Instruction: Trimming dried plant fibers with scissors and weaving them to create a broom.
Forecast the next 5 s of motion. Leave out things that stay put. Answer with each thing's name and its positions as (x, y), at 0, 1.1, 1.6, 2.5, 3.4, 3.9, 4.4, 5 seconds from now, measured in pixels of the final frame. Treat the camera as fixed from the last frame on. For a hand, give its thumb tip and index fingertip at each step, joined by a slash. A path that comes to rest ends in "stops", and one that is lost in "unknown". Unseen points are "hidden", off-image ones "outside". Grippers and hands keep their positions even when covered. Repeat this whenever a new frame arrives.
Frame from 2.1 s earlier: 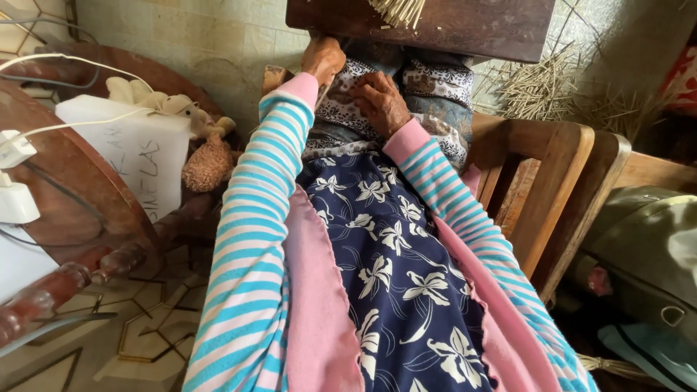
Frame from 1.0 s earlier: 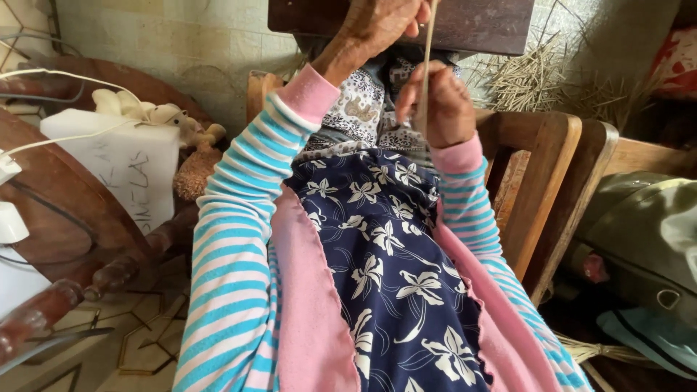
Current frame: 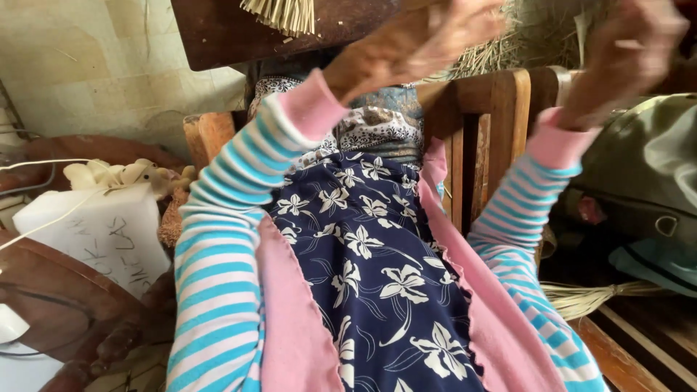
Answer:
partly woven straw piece with long loose fibers: (280, 13) (280, 13) (280, 13) (280, 13) outside outside outside outside
left hand: (497, 31)/(495, 21) (322, 124)/(320, 132) (289, 110)/(284, 106) outside outside (273, 58)/(259, 58) outside outside
right hand: (644, 16)/(637, 3) (338, 128)/(341, 128) (379, 98)/(386, 94) outside unknown

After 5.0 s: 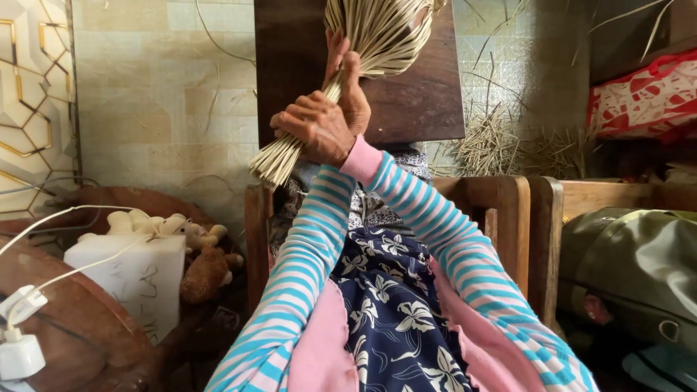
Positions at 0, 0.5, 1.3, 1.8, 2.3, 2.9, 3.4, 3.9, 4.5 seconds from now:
partly woven straw piece with long loose fibers: (354, 65) (329, 49) (243, 110) (230, 139) (249, 174) (271, 204) (277, 187) (364, 115) (361, 94)
fiber-wrapped ring: hidden hidden (408, 82) (389, 101) (389, 101) (389, 101) (389, 101) hidden hidden
small dark wooden table: (358, 68) (358, 68) (358, 68) (358, 68) (363, 81) (367, 95) (374, 103) (374, 83) (369, 82)
left hand: (350, 73)/(308, 60) (332, 42)/(352, 47) (155, 68)/(207, 90) (105, 119)/(157, 140) (149, 155)/(202, 177) (170, 187)/(221, 204) (186, 164)/(231, 184) (281, 82)/(309, 111) (296, 71)/(314, 92)
right hand: (274, 132)/(276, 126) outside (453, 72)/(448, 67) (393, 150)/(377, 165) (379, 144)/(378, 132) (389, 176)/(387, 168) (375, 200)/(366, 191) (387, 193)/(369, 174) (410, 180)/(400, 179)

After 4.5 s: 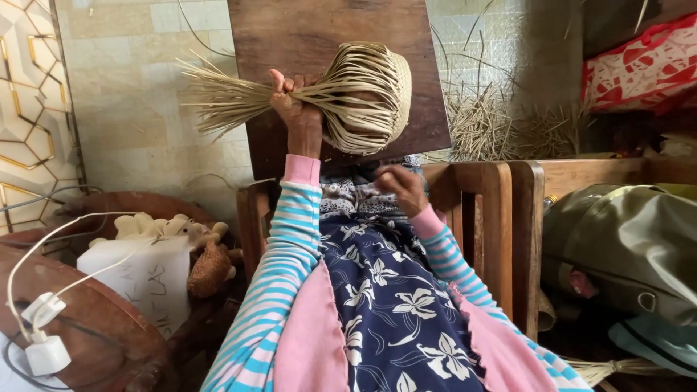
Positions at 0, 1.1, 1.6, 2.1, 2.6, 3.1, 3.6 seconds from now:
partly woven straw piece with long loose fibers: (325, 98) (324, 91) (322, 84) (324, 79) (325, 83) (332, 85) (330, 86)
left hand: (269, 73)/(288, 92) (273, 57)/(292, 82) (272, 40)/(288, 56) (312, 52)/(318, 45) (303, 52)/(308, 45) (302, 49)/(310, 45) (306, 59)/(308, 64)
right hand: (385, 174)/(377, 173) (404, 119)/(406, 95) (402, 115)/(402, 97) (399, 121)/(400, 101) (425, 113)/(423, 88) (423, 85)/(419, 53) (419, 95)/(414, 69)

